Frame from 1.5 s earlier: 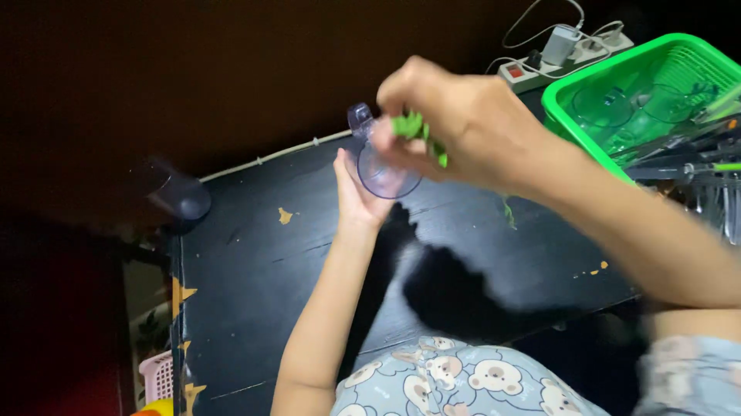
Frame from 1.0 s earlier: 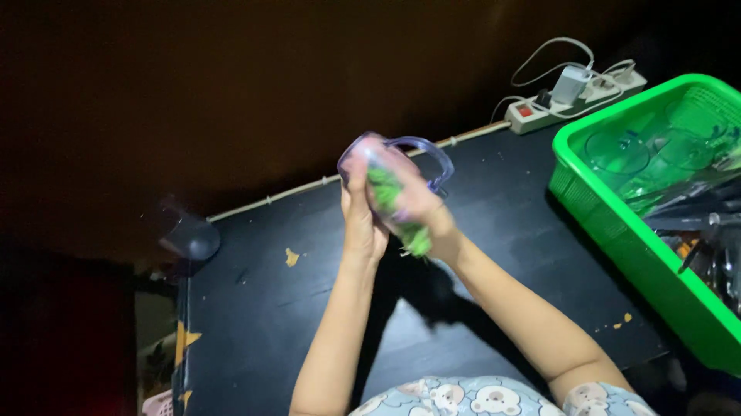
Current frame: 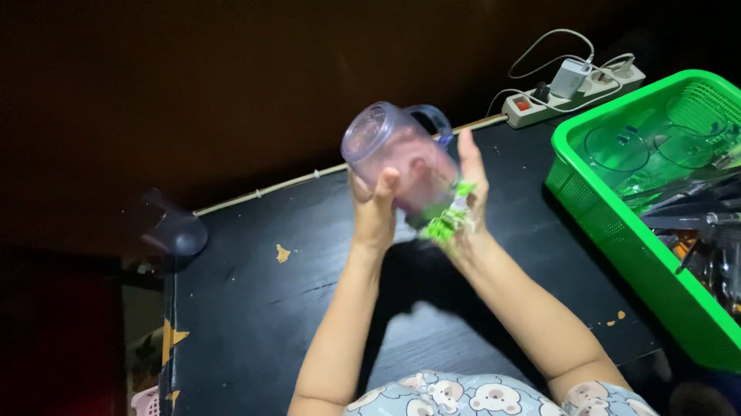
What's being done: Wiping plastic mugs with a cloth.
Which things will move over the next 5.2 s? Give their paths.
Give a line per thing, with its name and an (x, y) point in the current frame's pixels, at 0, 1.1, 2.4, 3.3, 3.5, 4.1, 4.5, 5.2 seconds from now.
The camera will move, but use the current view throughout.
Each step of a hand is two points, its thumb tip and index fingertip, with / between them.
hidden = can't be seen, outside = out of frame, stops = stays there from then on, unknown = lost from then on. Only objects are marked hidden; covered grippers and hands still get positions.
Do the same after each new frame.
clear purple plastic mug: (401, 159) (333, 142) (351, 156) (370, 192) (364, 202) (373, 203) (367, 190) (328, 184)
pink and green cloth: (426, 191) (365, 177) (378, 157) (385, 130) (360, 139) (345, 134) (389, 95) (392, 165)
left hand: (382, 167)/(372, 135) (288, 160)/(308, 118) (299, 166)/(327, 125) (372, 179)/(378, 182) (360, 181)/(363, 153) (322, 184)/(337, 151) (311, 183)/(326, 130) (266, 210)/(297, 143)
right hand: (466, 129)/(395, 137) (363, 211)/(359, 183) (363, 218)/(373, 198) (379, 176)/(375, 158) (353, 187)/(353, 152) (379, 152)/(352, 134) (408, 144)/(375, 114) (396, 183)/(373, 165)

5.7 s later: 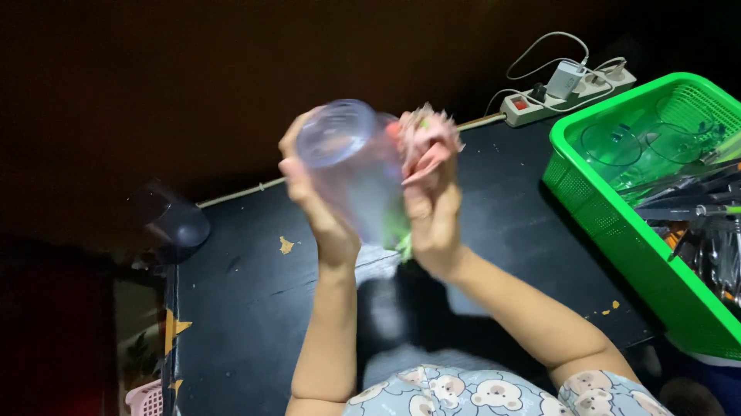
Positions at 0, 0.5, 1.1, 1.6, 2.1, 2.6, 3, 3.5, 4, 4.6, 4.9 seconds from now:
clear purple plastic mug: (354, 171) (387, 164) (400, 144) (376, 141) (400, 195) (367, 148) (336, 139) (357, 149) (366, 148) (351, 157) (304, 141)
pink and green cloth: (424, 150) (465, 173) (463, 97) (427, 141) (404, 146) (433, 108) (352, 172) (362, 152) (369, 154) (363, 167) (401, 171)
left hand: (273, 176)/(309, 125) (309, 139)/(350, 111) (429, 189)/(376, 103) (401, 152)/(343, 105) (409, 187)/(397, 146) (328, 150)/(357, 127) (307, 144)/(382, 133) (301, 160)/(339, 119) (324, 149)/(313, 127) (305, 174)/(364, 130) (235, 174)/(244, 121)
right hand: (411, 186)/(411, 176) (438, 131)/(427, 123) (450, 123)/(500, 58) (406, 187)/(432, 122) (419, 128)/(398, 122) (445, 110)/(460, 104) (360, 220)/(383, 175) (363, 213)/(360, 160) (361, 215)/(354, 158) (365, 198)/(349, 151) (391, 177)/(404, 146)

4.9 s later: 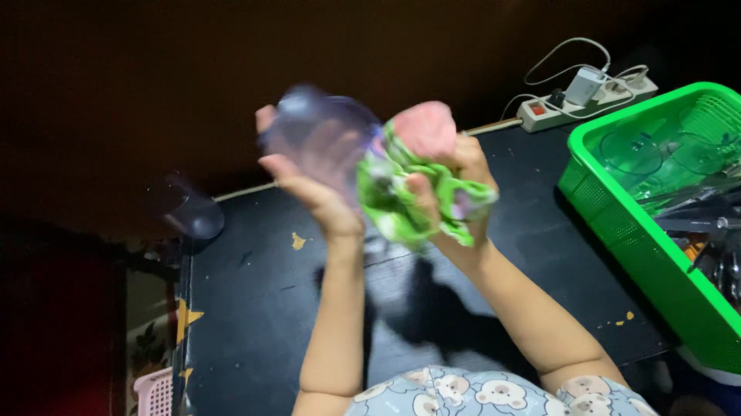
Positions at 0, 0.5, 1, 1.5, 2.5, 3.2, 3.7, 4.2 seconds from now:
clear purple plastic mug: (322, 141) (362, 136) (371, 125) (363, 133) (338, 143) (370, 144) (357, 144) (344, 145)
pink and green cloth: (417, 173) (406, 188) (392, 167) (396, 183) (380, 192) (424, 191) (435, 112) (392, 148)
left hand: (255, 172)/(264, 120) (352, 150)/(332, 104) (405, 143)/(348, 97) (365, 155)/(338, 104) (405, 177)/(382, 138) (336, 159)/(378, 134) (387, 151)/(422, 142) (348, 192)/(386, 141)
right hand: (407, 179)/(421, 149) (395, 200)/(438, 150) (387, 225)/(393, 165) (404, 204)/(408, 168) (378, 236)/(379, 201) (427, 222)/(446, 172) (421, 140)/(433, 105) (389, 260)/(390, 206)

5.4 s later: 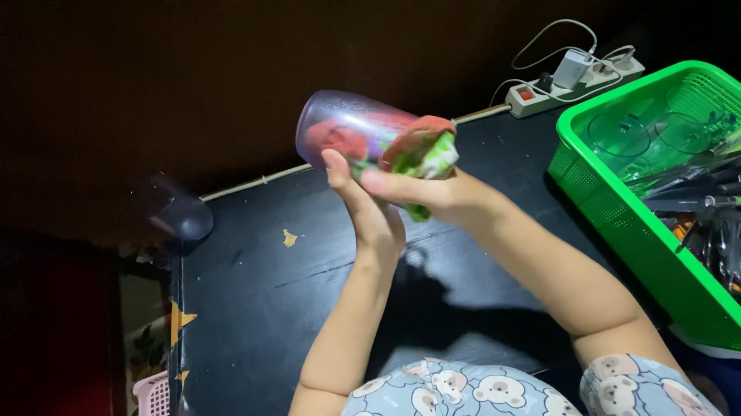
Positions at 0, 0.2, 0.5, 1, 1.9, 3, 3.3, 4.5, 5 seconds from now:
clear purple plastic mug: (361, 139) (354, 143) (413, 160) (369, 176) (366, 143) (355, 136) (310, 135) (409, 165) (401, 170)
pink and green cloth: (399, 150) (408, 133) (387, 57) (366, 121) (378, 145) (329, 122) (411, 164) (437, 95) (452, 145)
left hand: (319, 159)/(367, 125) (314, 150)/(376, 122) (369, 153)/(408, 134) (311, 150)/(360, 116) (317, 143)/(383, 139) (303, 136)/(349, 116) (275, 139)/(291, 117) (346, 140)/(377, 96) (332, 133)/(379, 96)
right hand: (371, 181)/(352, 158) (385, 180)/(380, 147) (368, 59)/(365, 30) (413, 123)/(412, 81) (351, 213)/(375, 182) (339, 219)/(330, 151) (383, 179)/(381, 152) (428, 111)/(412, 72) (435, 129)/(419, 111)

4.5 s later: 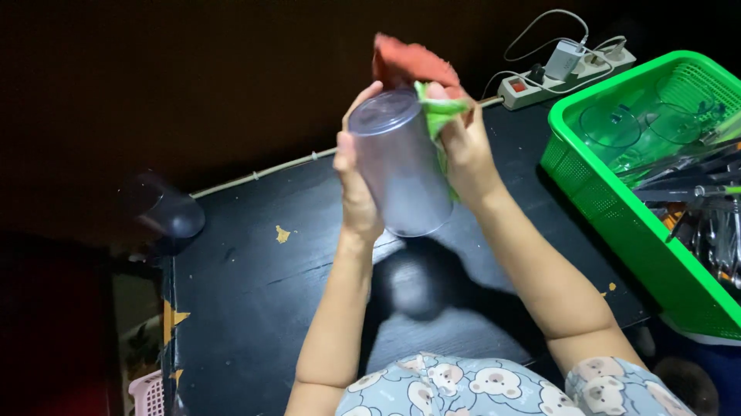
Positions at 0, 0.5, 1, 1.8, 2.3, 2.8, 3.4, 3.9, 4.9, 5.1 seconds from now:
clear purple plastic mug: (399, 162) (393, 167) (364, 127) (447, 158) (436, 171) (404, 148) (427, 135) (409, 213) (384, 218) (414, 245)
pink and green cloth: (426, 90) (443, 141) (443, 166) (490, 67) (462, 95) (448, 154) (472, 148) (426, 235) (424, 223) (434, 219)
left hand: (335, 137)/(367, 92) (321, 130)/(368, 92) (409, 150)/(315, 110) (469, 211)/(397, 103) (452, 183)/(426, 114) (370, 149)/(390, 120) (400, 161)/(342, 121) (360, 176)/(373, 167) (365, 219)/(345, 180) (437, 268)/(393, 185)
right hand: (417, 107)/(400, 67) (425, 125)/(409, 107) (429, 151)/(428, 135) (513, 88)/(498, 62) (515, 124)/(468, 93) (473, 133)/(422, 118) (484, 154)/(466, 144) (398, 261)/(389, 225) (391, 251)/(410, 241) (400, 215)/(421, 222)

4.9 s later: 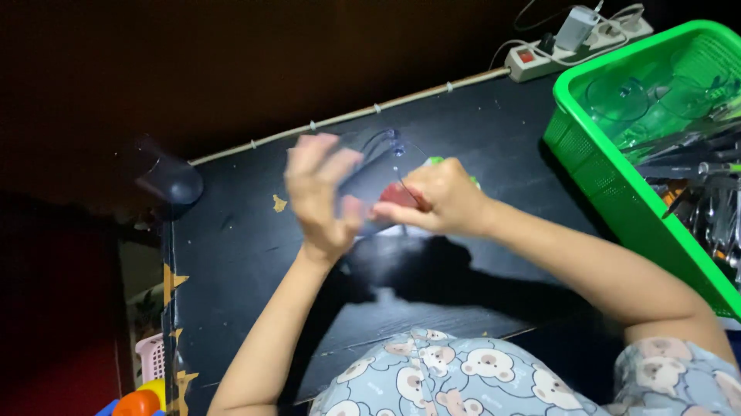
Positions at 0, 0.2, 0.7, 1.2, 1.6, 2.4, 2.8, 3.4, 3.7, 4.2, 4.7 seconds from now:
clear purple plastic mug: (376, 185) (405, 212) (359, 172) (357, 166) (370, 217) (204, 158) (188, 166) (188, 155) (188, 155) (220, 143) (220, 143)
pink and green cloth: (417, 191) (425, 185) (403, 183) (383, 151) (392, 188) (261, 184) (241, 190) (253, 193) (257, 190) (277, 180) hidden
left hand: (356, 184)/(336, 144) (428, 236)/(387, 152) (344, 177)/(351, 159) (366, 178)/(354, 156) (343, 210)/(374, 176) (189, 210)/(146, 216) (206, 209)/(165, 205) (212, 208)/(174, 198) (209, 210)/(174, 199) (221, 204)/(186, 190) (225, 207)/(193, 190)
right hand: (382, 218)/(402, 209) (391, 180)/(412, 188) (403, 165)/(381, 157) (386, 189)/(377, 167) (380, 143)/(365, 162) (200, 172)/(202, 158) (182, 178)/(172, 159) (191, 149)/(189, 144) (190, 147)/(188, 144) (217, 131)/(204, 116) unknown

